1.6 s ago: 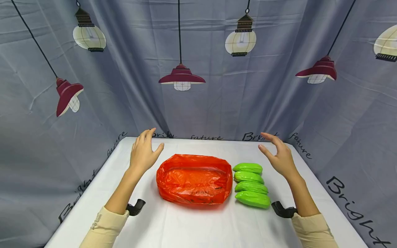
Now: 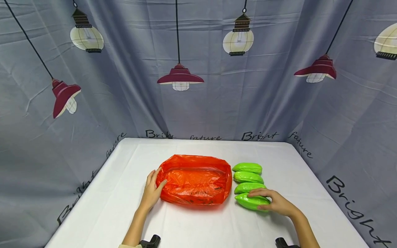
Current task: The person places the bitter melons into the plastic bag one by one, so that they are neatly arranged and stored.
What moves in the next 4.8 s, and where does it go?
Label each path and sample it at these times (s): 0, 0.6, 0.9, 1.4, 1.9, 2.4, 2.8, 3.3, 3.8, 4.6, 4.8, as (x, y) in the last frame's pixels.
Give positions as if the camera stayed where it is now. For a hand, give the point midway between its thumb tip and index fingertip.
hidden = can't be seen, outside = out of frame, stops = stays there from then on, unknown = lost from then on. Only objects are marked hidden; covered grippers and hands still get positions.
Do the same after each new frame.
green bitter melon: (252, 202) (252, 204) (253, 206) (252, 206) (244, 195) (233, 179) (225, 170) (213, 167) (196, 165) (176, 172) (174, 174)
right hand: (258, 203) (258, 207) (257, 207) (257, 207) (250, 195) (240, 178) (231, 168) (218, 164) (201, 163) (181, 170) (178, 172)

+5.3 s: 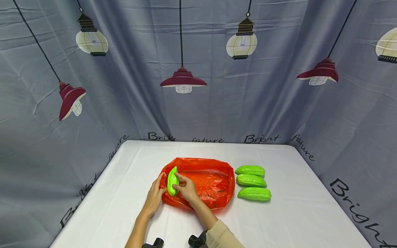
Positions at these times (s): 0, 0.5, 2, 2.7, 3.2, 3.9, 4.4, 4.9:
right hand: (177, 180) (176, 181) (204, 159) (247, 174) (255, 188) (255, 194) (257, 196) (258, 198)

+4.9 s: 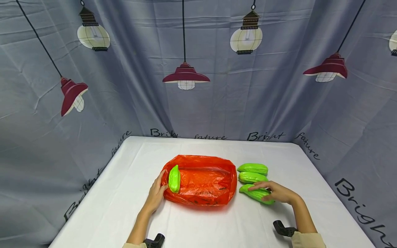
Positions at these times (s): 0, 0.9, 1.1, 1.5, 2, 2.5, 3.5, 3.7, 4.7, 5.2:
green bitter melon: (257, 194) (256, 196) (256, 195) (253, 190) (246, 179) (232, 166) (209, 163) (203, 165) (187, 180) (184, 181)
right hand: (260, 197) (259, 195) (259, 194) (258, 190) (251, 179) (239, 165) (214, 162) (208, 164) (189, 178) (188, 178)

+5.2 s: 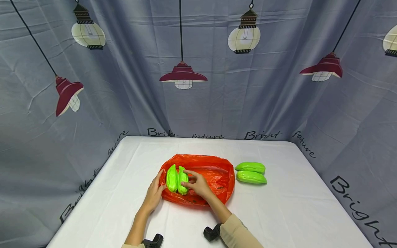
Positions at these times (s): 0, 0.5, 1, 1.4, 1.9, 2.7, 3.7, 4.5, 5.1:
right hand: (186, 178) (186, 177) (189, 177) (189, 178) (189, 176) (225, 166) (253, 169) (252, 178) (252, 180)

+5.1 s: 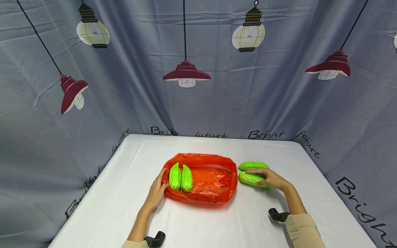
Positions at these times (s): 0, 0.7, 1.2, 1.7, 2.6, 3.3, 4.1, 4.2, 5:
green bitter melon: (254, 179) (254, 180) (253, 182) (252, 179) (243, 166) (219, 168) (204, 176) (203, 176) (198, 180)
right hand: (255, 179) (255, 180) (255, 179) (254, 175) (248, 161) (224, 162) (208, 168) (207, 169) (201, 173)

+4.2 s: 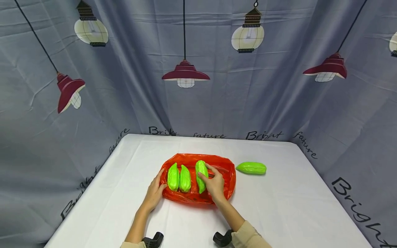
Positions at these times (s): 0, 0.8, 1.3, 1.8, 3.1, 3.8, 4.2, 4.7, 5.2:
right hand: (206, 169) (200, 173) (199, 173) (200, 174) (246, 146) (257, 149) (256, 155) (256, 162) (255, 167)

